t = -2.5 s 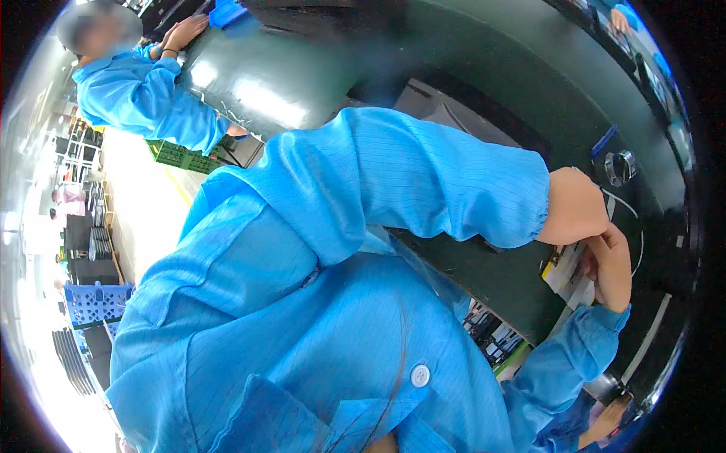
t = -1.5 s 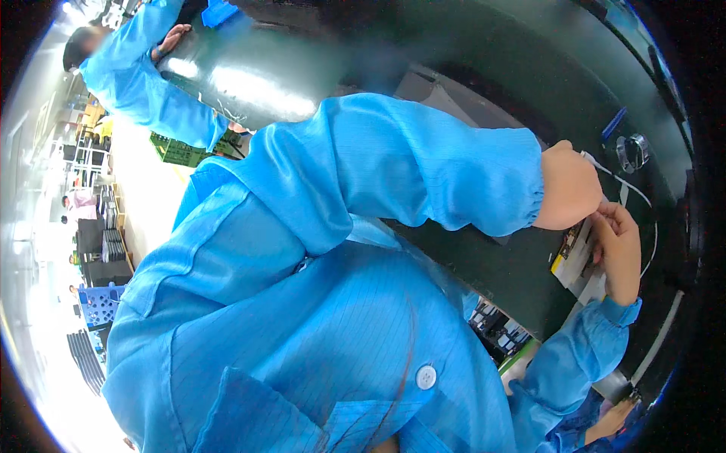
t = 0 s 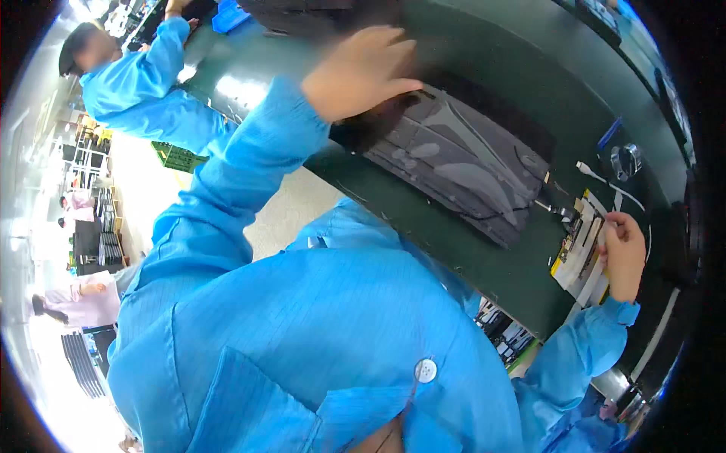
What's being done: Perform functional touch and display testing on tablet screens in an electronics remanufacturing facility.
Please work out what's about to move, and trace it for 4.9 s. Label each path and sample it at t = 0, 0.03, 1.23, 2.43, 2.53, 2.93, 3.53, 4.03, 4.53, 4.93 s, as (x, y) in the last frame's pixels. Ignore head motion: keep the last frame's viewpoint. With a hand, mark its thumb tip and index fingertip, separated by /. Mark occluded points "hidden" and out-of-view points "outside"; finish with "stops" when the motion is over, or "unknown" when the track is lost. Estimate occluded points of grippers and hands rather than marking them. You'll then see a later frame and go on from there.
black touchscreen tablet: (454, 162) (454, 162) (487, 131) (480, 115) (481, 124) (478, 121) (494, 129) (477, 125) stops
left hand: (419, 89)/(419, 48) (389, 83)/(384, 41) (447, 24)/(467, 60) (442, 20)/(471, 47) (439, 19)/(470, 46) (444, 19)/(475, 47) (463, 75)/(479, 67) (414, 21)/(441, 49) (405, 19)/(435, 48) (426, 52)/(439, 46)
right hand: (608, 222)/(606, 213) (607, 219)/(606, 209) (556, 211)/(586, 188) (452, 136)/(477, 124) (471, 57)/(477, 44) (453, 25)/(445, 3) (565, 168)/(556, 95) (584, 70)/(544, 53) (585, 131)/(590, 125) (546, 188)/(558, 196)

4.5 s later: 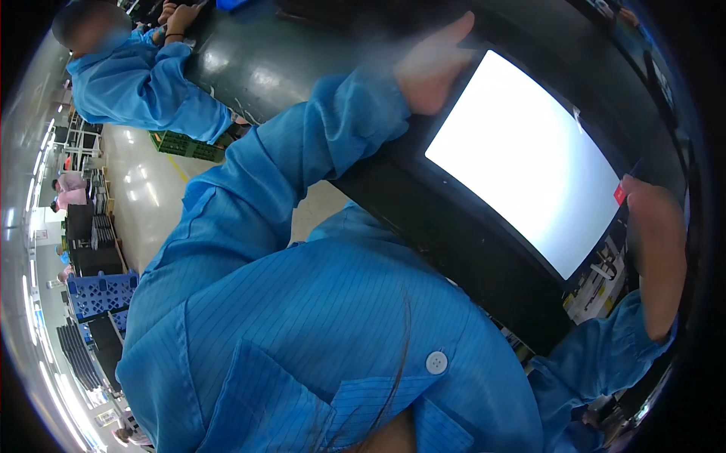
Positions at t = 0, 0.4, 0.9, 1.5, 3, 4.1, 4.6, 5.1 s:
black touchscreen tablet: (526, 162) (530, 162) (517, 161) (539, 165) (538, 167) (543, 163) (538, 160) (536, 149)
clear protective film: hidden (545, 183) (546, 174) (618, 234) (513, 231) hidden hidden hidden
left hand: (467, 26)/(489, 61) (490, 71)/(502, 66) (518, 113)/(522, 81) (528, 63)/(520, 77) (527, 62)/(528, 83) (505, 35)/(532, 77) (493, 29)/(515, 68) (493, 34)/(514, 71)
right hand: (631, 204)/(633, 190) (588, 253)/(593, 256) (532, 169)/(539, 149) unknown

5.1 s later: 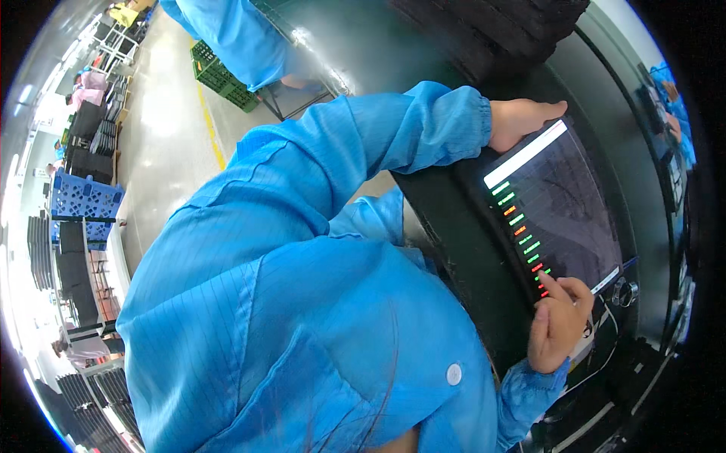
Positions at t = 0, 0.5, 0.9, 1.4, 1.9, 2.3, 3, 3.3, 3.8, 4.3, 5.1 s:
white charging cable: (614, 323) (603, 297) (598, 302) (618, 330) stops
left hand: (559, 106)/(563, 142) (563, 105)/(567, 140) (549, 95)/(558, 139) (543, 80)/(555, 120) (543, 84)/(554, 124) (543, 88)/(553, 129) (558, 98)/(565, 139) (558, 100)/(565, 142) (551, 93)/(559, 137) (545, 89)/(553, 131) (545, 87)/(553, 130)
right hand: (542, 304)/(546, 306) (606, 307)/(606, 307) (606, 311)/(615, 299) (585, 309)/(595, 300) (582, 309)/(589, 302) (603, 340)/(611, 330) (578, 395)/(587, 393) (590, 330)/(606, 315) (575, 301)/(585, 291) (592, 301)/(601, 297) (582, 295)/(582, 295)

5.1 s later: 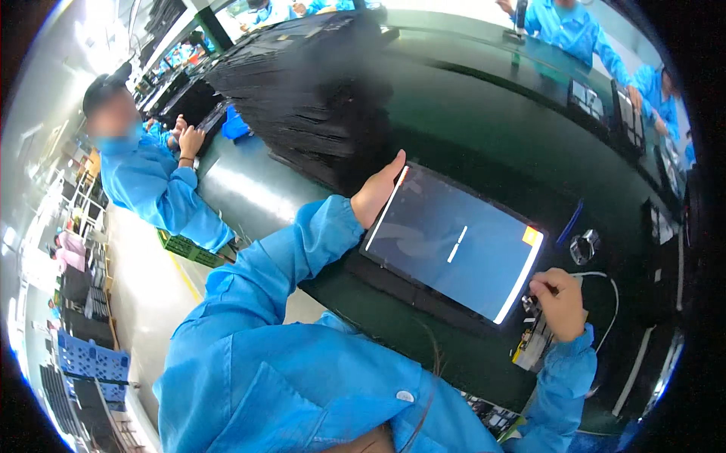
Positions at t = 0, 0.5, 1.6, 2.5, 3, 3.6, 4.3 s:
white charging cable: (610, 279) (610, 279) (610, 279) (570, 277) (603, 287) stops
small metal USB adapter: hidden hidden hidden hidden hidden (568, 277) (544, 281)
left hand: (399, 155)/(421, 184) (407, 158)/(431, 189) (415, 153)/(434, 185) (411, 150)/(433, 181) (411, 149)/(427, 177) (405, 153)/(428, 182) (388, 152)/(411, 174)
right hand: (534, 287)/(535, 286) (618, 354)/(622, 344) (524, 301)/(561, 264) (569, 276)/(580, 263) (473, 317)/(488, 321) (576, 289)/(580, 272) (547, 290)/(549, 275)

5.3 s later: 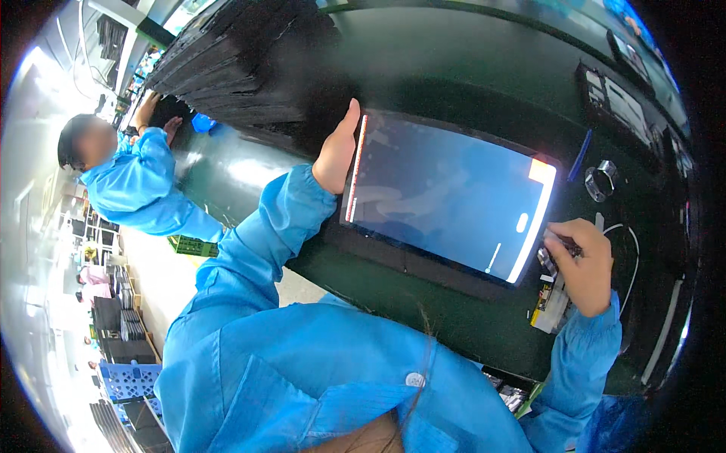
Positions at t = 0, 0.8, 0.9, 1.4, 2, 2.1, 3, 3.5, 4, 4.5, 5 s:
small metal USB adapter: (552, 234) (552, 234) (551, 233) (558, 233) (569, 232) (573, 232) hidden hidden hidden hidden hidden
left hand: (352, 102)/(389, 125) (358, 103)/(393, 127) (356, 102)/(391, 126) (365, 102)/(400, 126) (377, 98)/(411, 124) (380, 96)/(414, 123) (375, 95)/(406, 123) (371, 100)/(400, 120) (370, 100)/(400, 120) (362, 103)/(390, 123) (369, 103)/(400, 124)
right hand: (553, 244)/(554, 231) (554, 244)/(557, 233) (553, 242)/(556, 231) (554, 240)/(556, 226) (559, 239)/(562, 224) (562, 236)/(565, 219) (536, 259)/(577, 179) (606, 248)/(608, 242) (600, 243)/(601, 244) (590, 254)/(599, 249) (565, 276)/(571, 269)

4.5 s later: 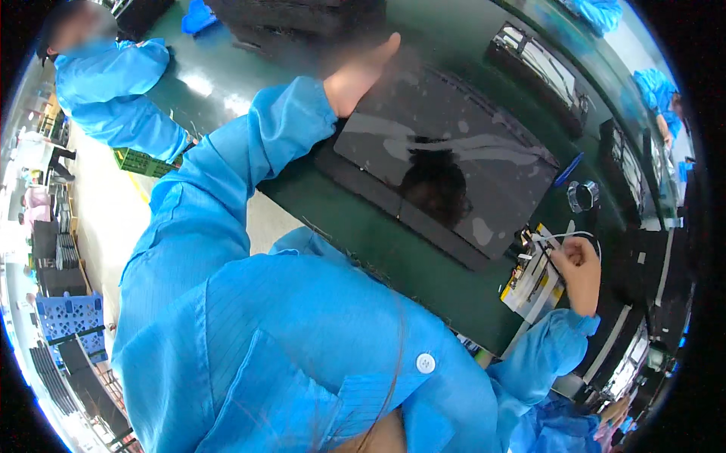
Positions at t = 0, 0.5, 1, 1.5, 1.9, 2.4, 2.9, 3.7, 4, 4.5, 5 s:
black touchscreen tablet: (448, 159) (451, 163) (448, 153) (448, 141) (444, 125) (352, 174) (423, 155) (433, 143) (422, 89) (424, 98) (435, 105)
blue pen: (569, 169) (569, 169) (569, 169) (569, 169) (569, 169) (569, 169) (569, 169) (568, 153) (598, 140) (553, 168) (560, 171)
black foam pad: (391, 213) (391, 213) (391, 213) (391, 213) (391, 213) (391, 213) (391, 213) (388, 118) (386, 94) (408, 138) (418, 147)
left hand: (391, 39)/(410, 68) (399, 42)/(420, 73) (402, 43)/(424, 72) (422, 70)/(433, 63) (421, 69)/(438, 57) (331, 247)/(366, 262) (335, 137)/(359, 131) (464, 243)/(488, 241) (472, 175)/(499, 136) (364, 97)/(345, 72) (368, 101)/(341, 101)
right hand: (558, 254)/(566, 253) (533, 265)/(541, 261) (531, 262)/(540, 254) (521, 224)/(524, 211) (515, 248)/(518, 229) (478, 145)/(489, 124) (518, 209)/(553, 192) (576, 161)/(574, 147) (606, 136)/(600, 127) (513, 142)/(519, 152) (521, 150)/(533, 165)

